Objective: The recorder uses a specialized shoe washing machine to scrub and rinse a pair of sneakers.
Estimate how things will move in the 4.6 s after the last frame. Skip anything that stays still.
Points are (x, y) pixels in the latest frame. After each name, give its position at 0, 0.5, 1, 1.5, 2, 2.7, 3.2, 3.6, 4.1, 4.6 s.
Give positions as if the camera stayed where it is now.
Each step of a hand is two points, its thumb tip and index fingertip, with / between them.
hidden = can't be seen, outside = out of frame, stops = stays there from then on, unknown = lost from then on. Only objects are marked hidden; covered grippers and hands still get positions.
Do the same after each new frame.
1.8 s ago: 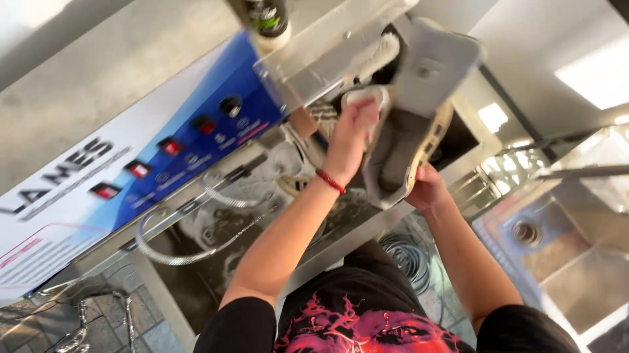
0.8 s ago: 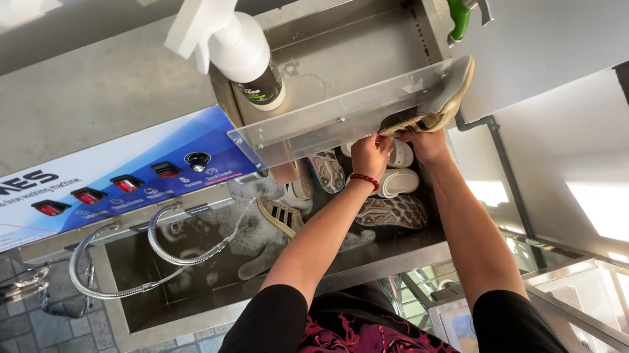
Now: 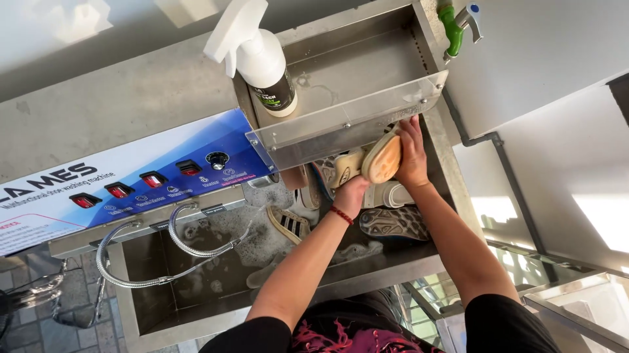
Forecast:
left hand: (368, 178)/(371, 164) (359, 180)/(359, 170) (350, 181)/(349, 170) (345, 183)/(348, 176) (346, 185)/(352, 182) (341, 185)/(344, 184) (365, 178)/(365, 171) (361, 193)/(359, 187) (357, 196)/(356, 190) (356, 196)/(355, 190)
right hand: (389, 147)/(401, 129) (409, 128)/(401, 126) (402, 128)/(410, 124) (390, 128)/(410, 123) (387, 128)/(410, 121) (385, 133)/(408, 123) (397, 116)/(408, 100) (395, 129)/(408, 120) (391, 134)/(411, 122) (390, 135)/(413, 124)

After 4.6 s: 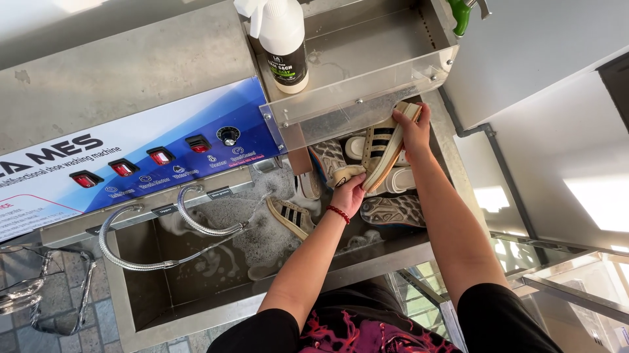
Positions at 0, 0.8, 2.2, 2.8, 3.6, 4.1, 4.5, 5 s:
cream sneaker with black stripes: (385, 147) (382, 145) (382, 142) (392, 133) (386, 144) stops
left hand: (362, 175)/(360, 169) (355, 169)/(353, 158) (349, 161)/(347, 154) (368, 151)/(367, 143) (359, 170)/(356, 163) (357, 170)/(354, 163) (358, 169)/(354, 158) (359, 169)/(356, 158)
right hand: (395, 112)/(416, 103) (401, 112)/(412, 109) (399, 106)/(414, 103) (412, 90)/(419, 86) (398, 108)/(414, 102) (397, 108)/(413, 102) (404, 110)/(413, 104) (403, 110)/(415, 105)

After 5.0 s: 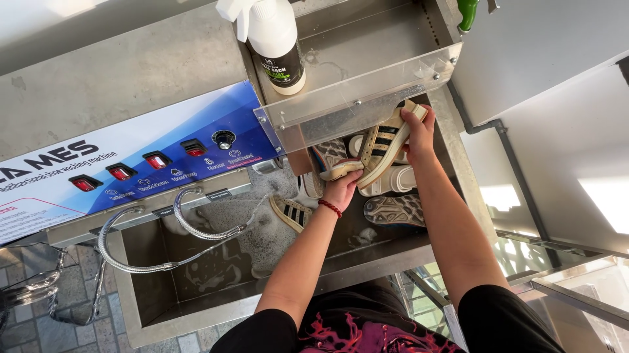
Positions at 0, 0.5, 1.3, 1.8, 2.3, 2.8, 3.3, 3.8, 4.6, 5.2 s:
cream sneaker with black stripes: (386, 145) (382, 144) (390, 139) (385, 143) (383, 143) (435, 139) (409, 192) (323, 241) (252, 275) (253, 296)
left hand: (359, 171)/(357, 160) (354, 167)/(352, 159) (368, 161)/(366, 153) (359, 172)/(357, 165) (355, 172)/(354, 165) (419, 164)/(417, 152) (393, 242)/(397, 231) (304, 302)/(303, 292) (221, 305)/(209, 299) (209, 288)/(202, 292)
right hand: (404, 111)/(417, 105) (402, 110)/(419, 105) (411, 93)/(422, 84) (403, 104)/(415, 99) (398, 107)/(415, 102) (469, 110)/(447, 108) (443, 164)/(412, 149) (361, 194)/(336, 175) (296, 253)/(277, 229) (300, 279)/(289, 265)

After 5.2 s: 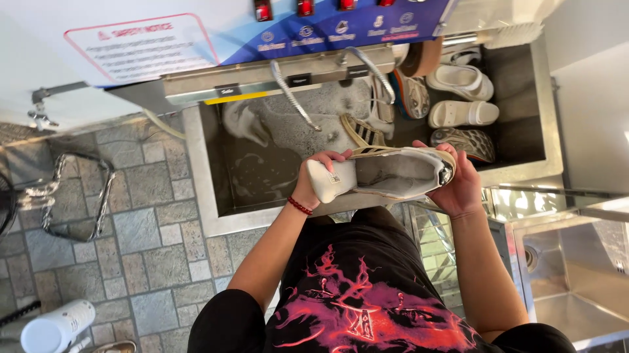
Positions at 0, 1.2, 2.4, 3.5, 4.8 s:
cream sneaker with black stripes: (395, 174) (545, 123) (545, 61) (560, 64) (543, 81)
left hand: (336, 168)/(330, 171) (451, 80)/(470, 77) (469, 63)/(469, 63) (487, 73)/(487, 54) (496, 62)/(492, 44)
right hand: (466, 151)/(439, 146) (558, 155)/(601, 114) (597, 44)/(621, 45) (597, 58)/(622, 47) (558, 93)/(597, 81)

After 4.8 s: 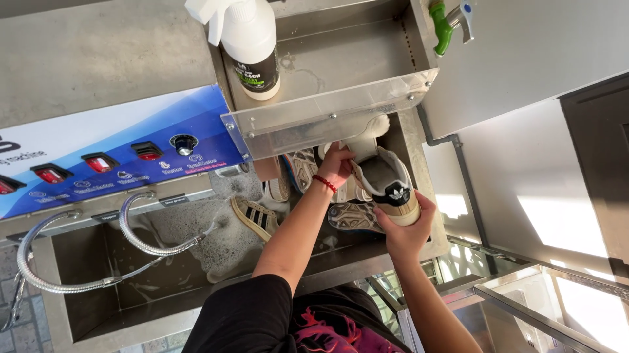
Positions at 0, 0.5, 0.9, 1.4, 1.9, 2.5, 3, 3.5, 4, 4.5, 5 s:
cream sneaker with black stripes: (383, 179) (386, 175) (384, 174) (383, 182) (382, 188) (389, 194) (395, 212) (381, 242) (365, 257) (402, 203) (374, 137)
left hand: (353, 151)/(349, 132) (323, 130)/(340, 124) (330, 130)/(348, 126) (360, 145)/(362, 138) (357, 154)/(359, 144) (364, 160)/(364, 134) (377, 168)/(382, 147) (365, 164)/(375, 170) (391, 171)/(396, 179) (387, 138)/(397, 147) (344, 123)/(344, 126)
right hand: (377, 207)/(413, 193) (377, 198)/(411, 187) (377, 200)/(413, 188) (376, 206)/(412, 194) (376, 215)/(413, 200) (380, 224)/(419, 211) (386, 249)/(425, 243) (367, 290)/(405, 273) (399, 270)/(363, 248) (423, 213)/(422, 192) (386, 142)/(399, 125)

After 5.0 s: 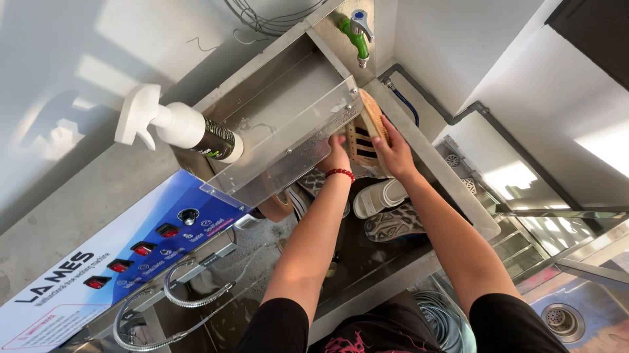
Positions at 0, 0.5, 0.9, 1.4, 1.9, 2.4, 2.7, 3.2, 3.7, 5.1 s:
cream sneaker with black stripes: (367, 135) (355, 163) (352, 167) (350, 165) (339, 160) (342, 160) (341, 161) (340, 160) (341, 157) (354, 164)
left hand: (336, 135)/(339, 138) (337, 189)/(322, 182) (341, 191)/(332, 193) (338, 187)/(322, 192) (312, 172)/(319, 173) (310, 172)/(321, 174) (311, 180)/(318, 175) (310, 180)/(319, 176) (311, 180)/(317, 177) (355, 197)/(347, 181)
right hand: (375, 136)/(384, 116) (363, 161)/(361, 153) (365, 158)/(352, 156) (360, 122)/(361, 112) (356, 121)/(362, 122) (359, 118)/(355, 122) (356, 120)/(356, 125) (358, 121)/(354, 125) (358, 121)/(355, 123) (364, 119)/(356, 117)

